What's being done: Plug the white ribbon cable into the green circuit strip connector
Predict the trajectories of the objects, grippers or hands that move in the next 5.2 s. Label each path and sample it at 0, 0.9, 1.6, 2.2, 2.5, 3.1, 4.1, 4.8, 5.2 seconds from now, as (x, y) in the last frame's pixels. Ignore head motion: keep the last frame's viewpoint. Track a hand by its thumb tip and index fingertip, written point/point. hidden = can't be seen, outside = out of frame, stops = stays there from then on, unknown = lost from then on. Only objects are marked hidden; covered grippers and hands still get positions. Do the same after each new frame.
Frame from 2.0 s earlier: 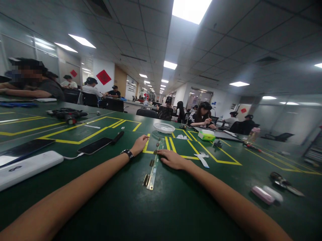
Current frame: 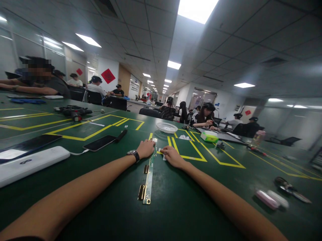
green circuit strip: (150, 167) (149, 168) (140, 168) (157, 153) (182, 149) (182, 147) (182, 147) (173, 153) (147, 175)
white ribbon cable: (162, 151) (163, 154) (171, 157) (191, 163) (206, 161) (206, 162) (201, 162) stops
left hand: (153, 147)/(155, 146) (154, 148)/(156, 148) (156, 146)/(159, 148) (153, 139)/(156, 140) (154, 140)/(156, 140) (157, 145)/(158, 145) (158, 147)/(159, 147) (151, 140)/(154, 140) (155, 146)/(157, 146)
right hand: (165, 154)/(159, 152) (166, 154)/(156, 152) (165, 155)/(158, 155) (177, 150)/(174, 150) (198, 150)/(199, 152) (197, 149)/(199, 152) (196, 150)/(198, 150) (183, 148)/(181, 150) (152, 160)/(149, 155)

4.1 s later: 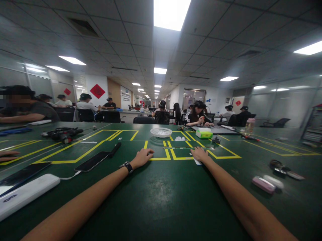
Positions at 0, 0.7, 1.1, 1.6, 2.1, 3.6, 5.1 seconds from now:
green circuit strip: (178, 149) (170, 157) (146, 185) (147, 182) (148, 182) (148, 185) (147, 189)
white ribbon cable: (197, 161) (197, 161) (197, 161) (197, 161) hidden (156, 163) (154, 163)
left hand: (152, 154)/(154, 154) (145, 148)/(148, 148) (150, 153)/(152, 153) (150, 154)/(152, 155) (149, 154)/(152, 153) (149, 156)/(150, 156) (151, 157)/(153, 156)
right hand: (191, 149)/(194, 149) (178, 150)/(177, 153) (148, 168)/(145, 164) (170, 147)/(168, 145) (178, 149)/(177, 151) (162, 160)/(156, 159) (157, 159)/(156, 161)

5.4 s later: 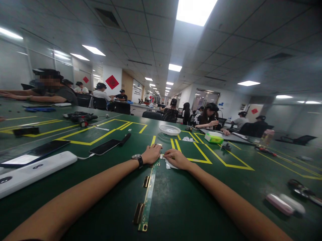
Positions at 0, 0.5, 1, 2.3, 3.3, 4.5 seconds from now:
green circuit strip: (152, 182) (151, 182) (150, 182) (151, 180) (177, 150) (177, 150)
white ribbon cable: (170, 164) (171, 164) (172, 164) (173, 164) (202, 163) (205, 165)
left hand: (160, 153)/(162, 150) (160, 153)/(164, 149) (159, 152)/(164, 146) (158, 153)/(163, 146) (157, 145)/(158, 141) (160, 146)/(160, 144)
right hand: (167, 158)/(163, 160) (169, 158)/(162, 160) (169, 158)/(162, 158) (168, 157)/(162, 156) (196, 151)/(195, 151) (197, 152)/(195, 151)

